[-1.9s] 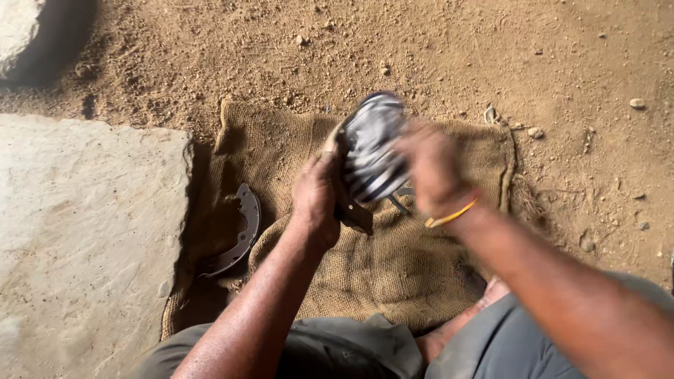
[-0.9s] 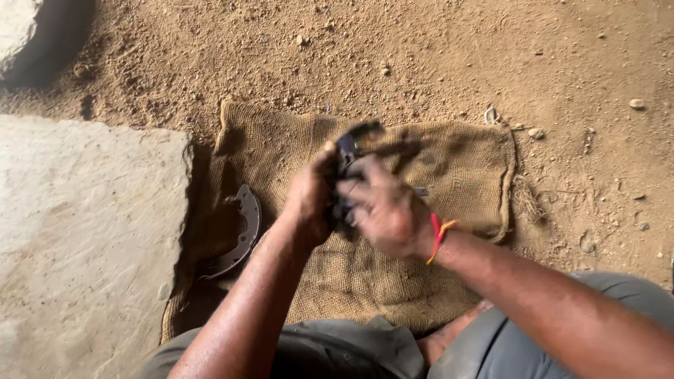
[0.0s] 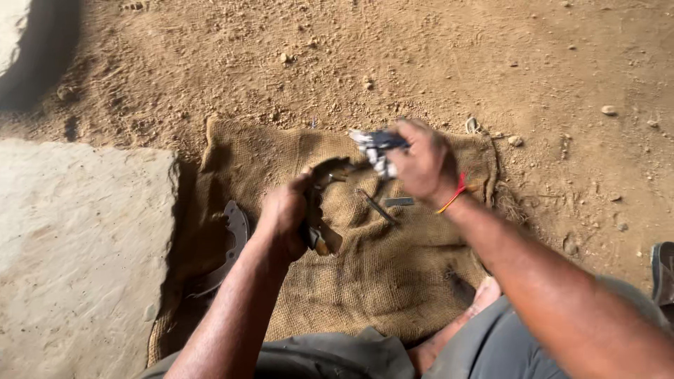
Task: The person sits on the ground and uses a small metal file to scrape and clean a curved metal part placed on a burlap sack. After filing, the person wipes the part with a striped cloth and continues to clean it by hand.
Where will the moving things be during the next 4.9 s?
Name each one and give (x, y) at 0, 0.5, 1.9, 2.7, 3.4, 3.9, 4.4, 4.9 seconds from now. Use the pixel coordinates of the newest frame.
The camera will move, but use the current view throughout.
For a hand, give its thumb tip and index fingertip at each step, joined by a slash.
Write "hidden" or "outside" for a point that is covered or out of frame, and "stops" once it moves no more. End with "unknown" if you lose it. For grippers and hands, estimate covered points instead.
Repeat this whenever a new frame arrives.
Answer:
rusty curved metal brake shoe: (315, 198) (320, 216) (323, 250) (350, 210) (300, 183) (304, 183) (299, 179) (298, 176)
navy and white striped cloth: (377, 147) (347, 176) (354, 172) (368, 178) (325, 226) (359, 194) (331, 226) (364, 190)
left hand: (306, 172)/(316, 183) (318, 179)/(328, 189) (333, 181)/(327, 181) (337, 193)/(358, 195) (285, 161)/(298, 168) (280, 162)/(308, 162) (282, 162)/(302, 159) (278, 157)/(309, 164)
right hand: (398, 150)/(392, 142) (377, 180)/(357, 174) (377, 169)/(352, 151) (359, 152)/(363, 144) (339, 225)/(318, 217) (369, 152)/(361, 146) (324, 222)/(323, 222) (367, 150)/(358, 161)

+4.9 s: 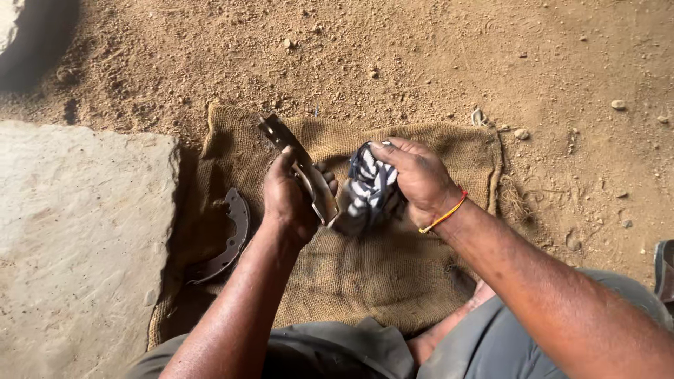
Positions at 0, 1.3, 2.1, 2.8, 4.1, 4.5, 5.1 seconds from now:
rusty curved metal brake shoe: (303, 168) (336, 181) (322, 177) (323, 175) (311, 170) (305, 165) (318, 175)
navy and white striped cloth: (371, 185) (371, 177) (349, 222) (337, 219) (328, 234) (321, 251) (321, 251)
small flat metal file blade: (400, 195) (400, 195) (400, 195) (400, 195) (400, 195) (393, 194) (351, 163)
left hand: (284, 149)/(315, 157) (314, 165)/(334, 180) (322, 153)/(313, 160) (309, 154)/(309, 156) (292, 150)/(301, 149) (284, 143)/(299, 145) (300, 147)/(312, 145)
right hand: (376, 145)/(366, 155) (382, 147)/(374, 143) (346, 191)/(337, 196) (347, 189)/(335, 192) (342, 205)/(329, 212) (393, 188)/(395, 182) (361, 163)/(358, 164)

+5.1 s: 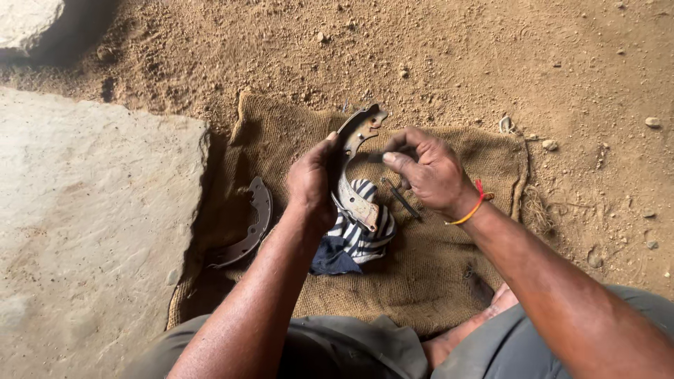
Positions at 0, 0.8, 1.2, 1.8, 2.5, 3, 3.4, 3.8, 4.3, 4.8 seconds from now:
small flat metal file blade: (379, 158) (363, 179) (360, 180) (363, 188) (362, 187) (361, 191) (363, 200) (369, 204) (369, 206) (378, 184)
left hand: (327, 139)/(339, 139) (335, 143)/(352, 143) (337, 140)/(351, 144) (341, 143)/(352, 151) (339, 145)/(350, 153) (340, 144)/(351, 152) (340, 144)/(348, 156) (333, 143)/(345, 147) (332, 142)/(344, 149) (338, 143)/(355, 149)
right hand: (388, 159)/(385, 159) (371, 172)/(368, 166) (366, 176)/(361, 172) (367, 183)/(362, 180) (367, 183)/(365, 181) (365, 186)/(364, 184) (367, 191)/(365, 187) (375, 200)/(367, 197) (378, 204)/(370, 198) (384, 178)/(373, 170)

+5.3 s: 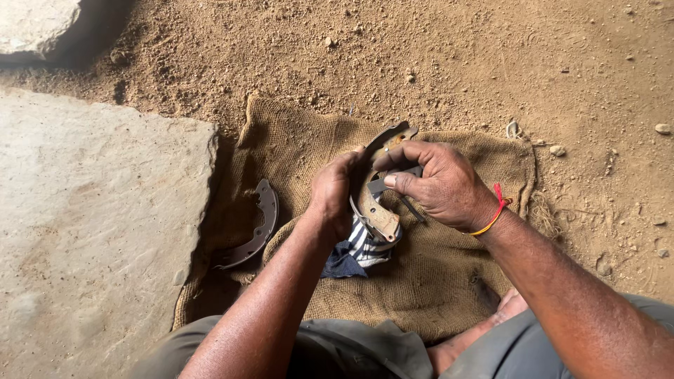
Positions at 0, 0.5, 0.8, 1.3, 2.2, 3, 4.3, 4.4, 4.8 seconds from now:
rusty curved metal brake shoe: (362, 183) (363, 186) (361, 181) (363, 182) (357, 177) (343, 175) (351, 178) (355, 177) (366, 186)
small flat metal file blade: (381, 184) (377, 197) (376, 191) (397, 207) (384, 203) (380, 209) (377, 204) (376, 196) (386, 183)
left hand: (349, 154)/(369, 152) (357, 153)/(371, 157) (352, 155)/(368, 157) (356, 153)/(364, 155) (346, 146)/(357, 153) (327, 144)/(339, 152) (347, 144)/(360, 147) (348, 144)/(360, 153) (352, 160)/(368, 153)
right hand: (390, 181)/(379, 168) (382, 196)/(373, 193) (382, 192)/(377, 186) (400, 201)/(391, 203) (398, 200)/(383, 199) (389, 205)/(386, 198) (389, 204)/(389, 196) (387, 195)/(389, 187) (398, 183)/(391, 175)

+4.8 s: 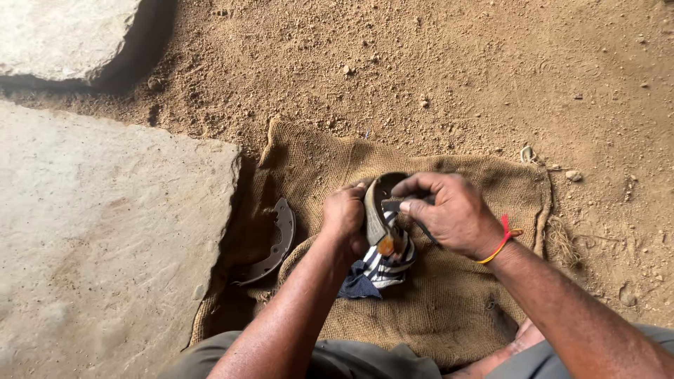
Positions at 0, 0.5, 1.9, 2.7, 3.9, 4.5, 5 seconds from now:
rusty curved metal brake shoe: (375, 208) (380, 215) (397, 221) (394, 216) (354, 230) stops
small flat metal file blade: (394, 205) (396, 201) (435, 162) (445, 162) (406, 216) (394, 221) (393, 222)
left hand: (362, 183)/(377, 176) (373, 190)/(383, 183) (383, 196)/(397, 202) (379, 195)/(392, 200) (356, 213)/(355, 225) (357, 215)/(358, 219) (358, 213)/(358, 218)
right hand: (405, 205)/(399, 198) (403, 199)/(406, 196) (437, 163)/(437, 162) (443, 164)/(452, 162) (413, 212)/(408, 209) (405, 217)/(401, 219) (403, 216)/(397, 222)

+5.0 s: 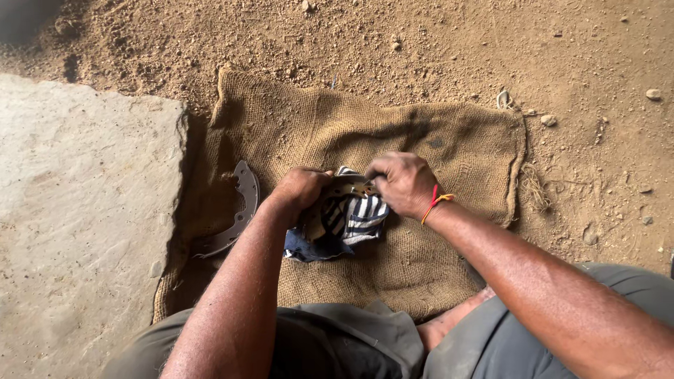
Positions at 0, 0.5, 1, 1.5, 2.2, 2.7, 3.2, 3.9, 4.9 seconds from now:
rusty curved metal brake shoe: (326, 194) (327, 195) (325, 196) (324, 197) (328, 197) (332, 184) (318, 166) (336, 208) (332, 199)
navy and white striped cloth: (343, 221) (343, 221) (343, 221) (343, 221) (343, 221) (343, 221) (343, 221) (376, 224) (358, 207)
small flat metal file blade: (369, 180) (363, 183) (361, 182) (356, 182) (368, 180) (449, 169) (413, 141) stops
left hand: (332, 173)/(333, 178) (332, 172)/(327, 186) (332, 176)/(327, 186) (331, 176)/(328, 186) (331, 175)/(329, 191) (326, 171)/(328, 184) (312, 154)/(320, 149) (334, 172)/(348, 187) (329, 159)/(341, 161)
right hand: (379, 174)/(374, 180) (373, 181)/(369, 183) (369, 177)/(365, 181) (366, 183)/(362, 184) (372, 175)/(372, 174) (464, 164)/(455, 162) (390, 212)/(378, 184) (380, 186)/(368, 172) (365, 212)/(344, 171)

